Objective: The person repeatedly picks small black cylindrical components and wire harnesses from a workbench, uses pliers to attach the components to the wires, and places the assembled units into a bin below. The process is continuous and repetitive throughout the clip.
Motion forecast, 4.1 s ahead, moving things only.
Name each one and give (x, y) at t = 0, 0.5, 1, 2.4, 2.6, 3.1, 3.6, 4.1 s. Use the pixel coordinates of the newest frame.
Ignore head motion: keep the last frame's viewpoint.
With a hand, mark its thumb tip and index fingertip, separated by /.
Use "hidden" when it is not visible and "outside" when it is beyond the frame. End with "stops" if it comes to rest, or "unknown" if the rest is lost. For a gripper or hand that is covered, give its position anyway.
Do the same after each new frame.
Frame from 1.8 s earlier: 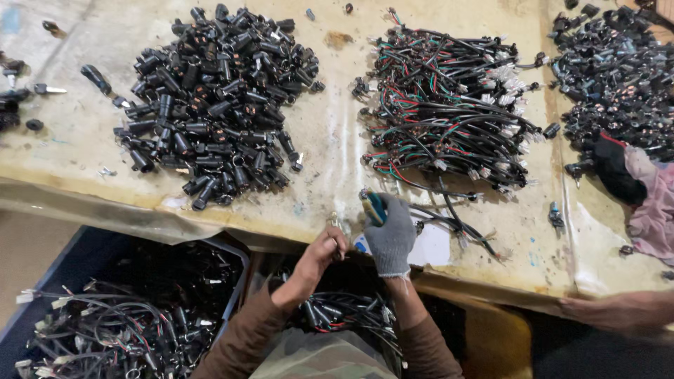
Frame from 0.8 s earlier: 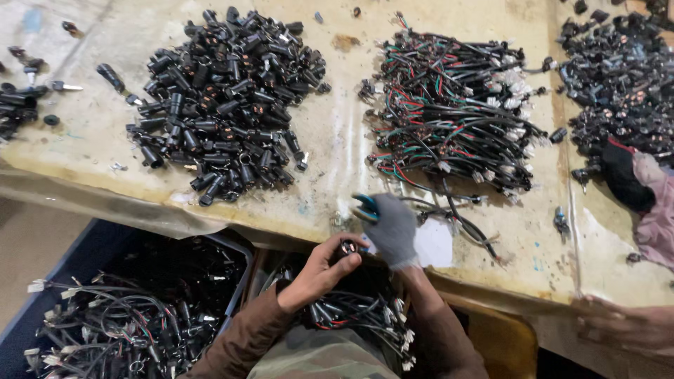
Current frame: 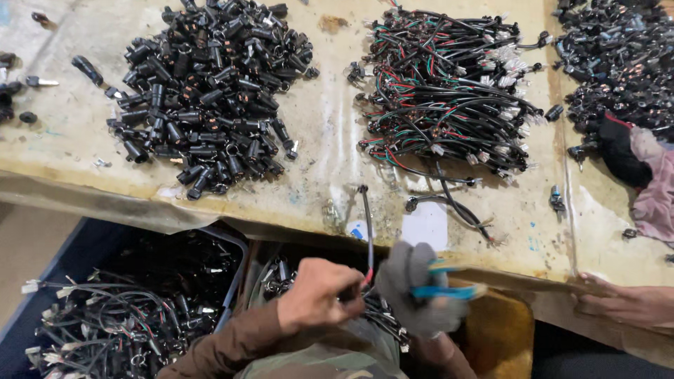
teal-handled pliers: (434, 284) (414, 282) (386, 149) (371, 209) (376, 210) (389, 268) (426, 275) (435, 300)
black lock cylinder: (349, 292) (358, 315) hidden hidden hidden hidden hidden hidden
black lock cylinder: (281, 133) (281, 133) (281, 133) (342, 223) (346, 230) (350, 266) (344, 278) (354, 322)
black wire harness: (370, 234) (376, 237) (356, 300) hidden hidden hidden hidden hidden
black wire harness: hidden hidden (422, 132) (408, 155) (409, 158) (363, 200) (348, 221) (353, 251)
left hand: (358, 302)/(357, 287) (376, 330)/(366, 311) (316, 325)/(340, 297) (357, 249)/(351, 219) (339, 225)/(352, 232) (362, 284)/(361, 270) (356, 286)/(354, 274) (373, 334)/(374, 313)
right hand: (441, 276)/(420, 282) (390, 288)/(389, 297) (382, 147)/(397, 143) (377, 216)/(373, 199) (374, 214)/(381, 204) (366, 272)/(373, 259) (385, 264)/(396, 266) (428, 300)/(407, 310)

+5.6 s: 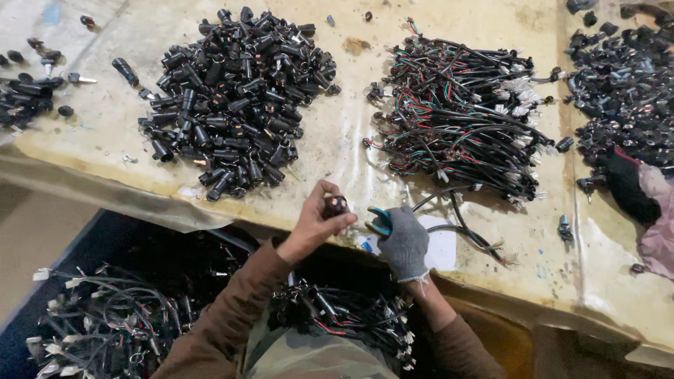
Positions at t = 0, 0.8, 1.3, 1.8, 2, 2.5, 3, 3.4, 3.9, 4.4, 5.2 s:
teal-handled pliers: (380, 222) (438, 282) (383, 271) (440, 299) (442, 278) (416, 250) (354, 150) (364, 208) (364, 215) (471, 238) (443, 289)
black lock cylinder: (335, 206) (352, 255) (344, 279) (366, 321) (371, 325) (355, 315) hidden hidden hidden hidden hidden
black lock cylinder: hidden hidden hidden hidden hidden hidden hidden (296, 144) (315, 166) (336, 222) (358, 295)
black wire harness: (434, 196) (424, 224) (376, 219) (390, 248) (389, 250) (381, 265) hidden hidden hidden hidden hidden
black wire harness: hidden hidden hidden hidden hidden hidden hidden (417, 187) (417, 189) (434, 209) (381, 238)
left hand: (351, 216)/(339, 199) (370, 268)/(372, 255) (353, 293)/(345, 276) (375, 337)/(376, 320) (378, 341)/(374, 322) (358, 332)/(367, 313) (330, 308)/(345, 278) (307, 152)/(287, 144) (316, 164)/(320, 150) (341, 216)/(350, 221) (369, 302)/(369, 285)
right hand: (380, 227)/(385, 217) (399, 269)/(410, 262) (357, 267)/(362, 260) (465, 306)/(423, 306) (470, 278)/(436, 297) (398, 258)/(395, 269) (352, 157)/(360, 150) (365, 218)/(368, 200) (366, 223)/(370, 213) (436, 223)/(443, 223) (431, 264)/(420, 276)

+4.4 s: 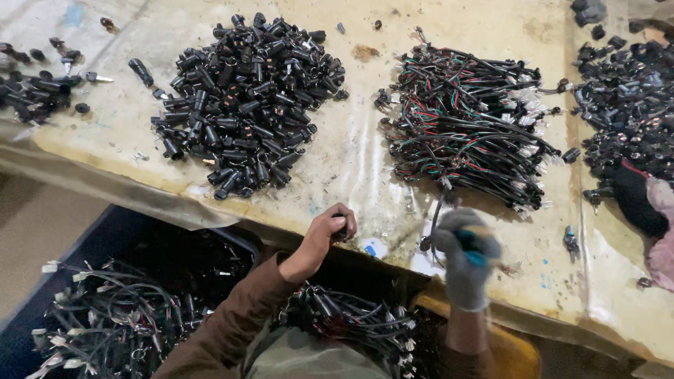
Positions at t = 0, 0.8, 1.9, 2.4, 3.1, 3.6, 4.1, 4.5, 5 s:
teal-handled pliers: (474, 246) (445, 297) (467, 216) (459, 220) (402, 219) (405, 256) (400, 267) stops
black lock cylinder: (339, 226) (359, 300) hidden hidden hidden hidden hidden hidden hidden
black wire harness: (437, 216) (384, 243) (371, 311) (370, 319) hidden hidden hidden hidden hidden
black wire harness: (461, 237) (461, 237) (453, 232) (439, 240) (398, 200) (379, 216) (383, 222) stops
left hand: (344, 220)/(353, 226) (370, 307)/(370, 291) (338, 344)/(364, 325) (335, 351)/(357, 325) (353, 239)/(359, 211) (360, 248)/(360, 231) (362, 255)/(360, 249) (357, 250)/(359, 249) (357, 254)/(357, 255)
right hand: (439, 230)/(446, 230) (433, 271)/(422, 283) (458, 221)/(469, 217) (453, 210)/(454, 203) (372, 222)/(373, 220) (379, 251)/(379, 241) (372, 262)/(376, 247) (373, 260)/(380, 246) (375, 265)/(379, 254)

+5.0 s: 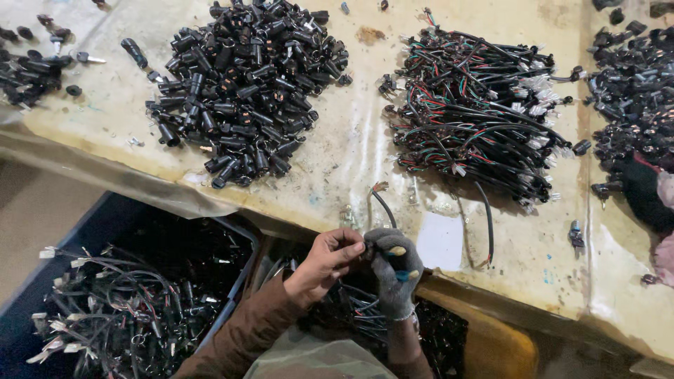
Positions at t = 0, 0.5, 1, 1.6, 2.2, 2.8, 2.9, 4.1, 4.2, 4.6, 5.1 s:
teal-handled pliers: (401, 264) (401, 237) (382, 214) (431, 264) (392, 281) (462, 316) (472, 328) (457, 250) (477, 189) (459, 124) (445, 221)
black lock cylinder: hidden hidden (319, 153) (366, 250) (355, 282) (360, 286) (370, 305) (372, 299) (368, 293) hidden hidden
black wire harness: (388, 214) (456, 229) (445, 211) (397, 250) (406, 234) (399, 267) (412, 287) (397, 297) (397, 305) (403, 308) (394, 339)
black cable with bare wire ends: (490, 219) (490, 219) (490, 219) (490, 219) (490, 219) (490, 219) (490, 219) (490, 219) (516, 236) hidden hidden
bunch of wire harnesses: hidden hidden hidden hidden hidden hidden hidden (487, 138) (487, 138) (517, 128) (500, 206)
left hand: (359, 244)/(359, 246) (314, 160)/(306, 144) (324, 161)/(313, 147) (367, 249)/(374, 255) (360, 303)/(368, 284) (367, 291)/(370, 274) (376, 314)/(380, 295) (379, 309)/(384, 291) (375, 303)/(386, 290) (381, 311)/(399, 303) (367, 332)/(382, 326)
right hand: (376, 257)/(382, 245) (391, 230)/(397, 215) (383, 222)/(384, 206) (403, 250)/(410, 242) (375, 292)/(378, 269) (459, 283)/(457, 297) (473, 320)/(457, 308) (429, 244)/(425, 253) (476, 183)/(454, 189) (455, 128)/(471, 127) (437, 228)/(452, 208)

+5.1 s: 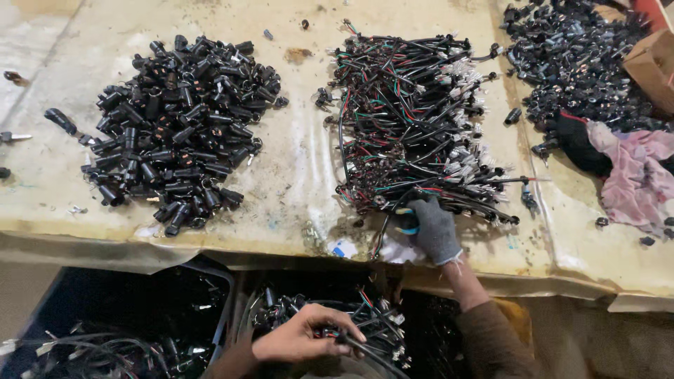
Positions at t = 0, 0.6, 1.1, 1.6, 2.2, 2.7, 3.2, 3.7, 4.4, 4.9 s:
teal-handled pliers: (406, 220) (398, 218) (375, 215) (370, 251) (349, 221) (342, 207) (337, 211) (339, 218) (403, 269) (372, 265)
black lock cylinder: hidden hidden hidden hidden hidden hidden (296, 147) (313, 210) (306, 255) (302, 264)
bunch of wire harnesses: (448, 196) (435, 192) (415, 195) stops
handful of black lock cylinders: (211, 200) (211, 200) (218, 201) (257, 210) (265, 205) (247, 213) stops
black wire harness: hidden hidden hidden hidden hidden hidden hidden hidden (398, 216) (379, 224)
left hand: (344, 353)/(358, 342) (310, 363)/(328, 330) (251, 207)/(222, 172) (292, 224)/(291, 196) (283, 195)/(259, 164) (291, 92)/(282, 75) (297, 166)/(292, 150) (313, 207)/(323, 200) (302, 247)/(316, 254) (298, 250)/(308, 256)
right hand: (401, 229)/(409, 207) (405, 222)/(402, 205) (368, 219)/(378, 203) (377, 241)/(366, 234) (338, 227)/(341, 211) (346, 221)/(344, 194) (340, 224)/(339, 195) (336, 228)/(341, 214) (360, 259)/(375, 252) (343, 259)/(350, 255)

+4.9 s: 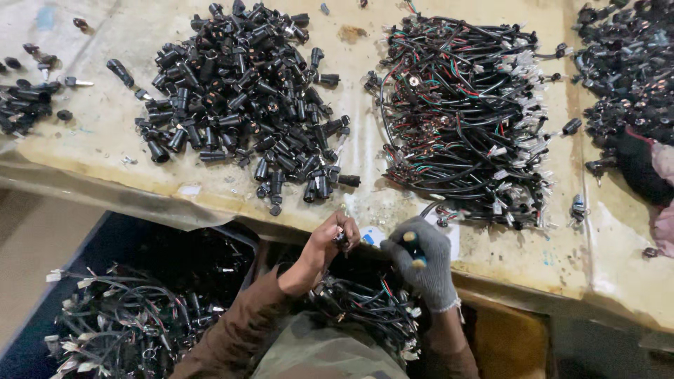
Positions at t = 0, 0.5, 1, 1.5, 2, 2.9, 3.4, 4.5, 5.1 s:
teal-handled pliers: (414, 249) (369, 248) (369, 255) (369, 260) (370, 266) (383, 276) (389, 279) (451, 248) (384, 217)
black lock cylinder: (341, 238) (338, 239) (340, 235) (337, 248) (333, 247) (352, 279) (350, 295) (325, 320) hidden
black lock cylinder: (349, 180) (349, 180) (349, 180) (349, 180) (349, 180) (349, 180) (349, 180) (349, 180) (358, 169)
black wire harness: (428, 210) (382, 228) (386, 227) (389, 234) (396, 243) (382, 214) (381, 225) (391, 336) hidden
black wire harness: (482, 219) (482, 219) (482, 219) (482, 219) (482, 219) (482, 219) (482, 219) (479, 220) (472, 242)
left hand: (340, 224)/(348, 231) (335, 232)/(341, 226) (325, 226)/(349, 233) (331, 237)/(338, 245) (333, 234)/(338, 241) (364, 300)/(366, 279) (362, 311)/(357, 295) (338, 342)/(368, 331) (355, 176)/(357, 163)
right hand: (384, 240)/(392, 236) (343, 251)/(347, 245) (347, 248)/(356, 242) (344, 261)/(352, 258) (355, 260)/(361, 259) (374, 289)/(368, 268) (366, 291)/(370, 275) (442, 245)/(444, 237) (388, 219)/(392, 208)

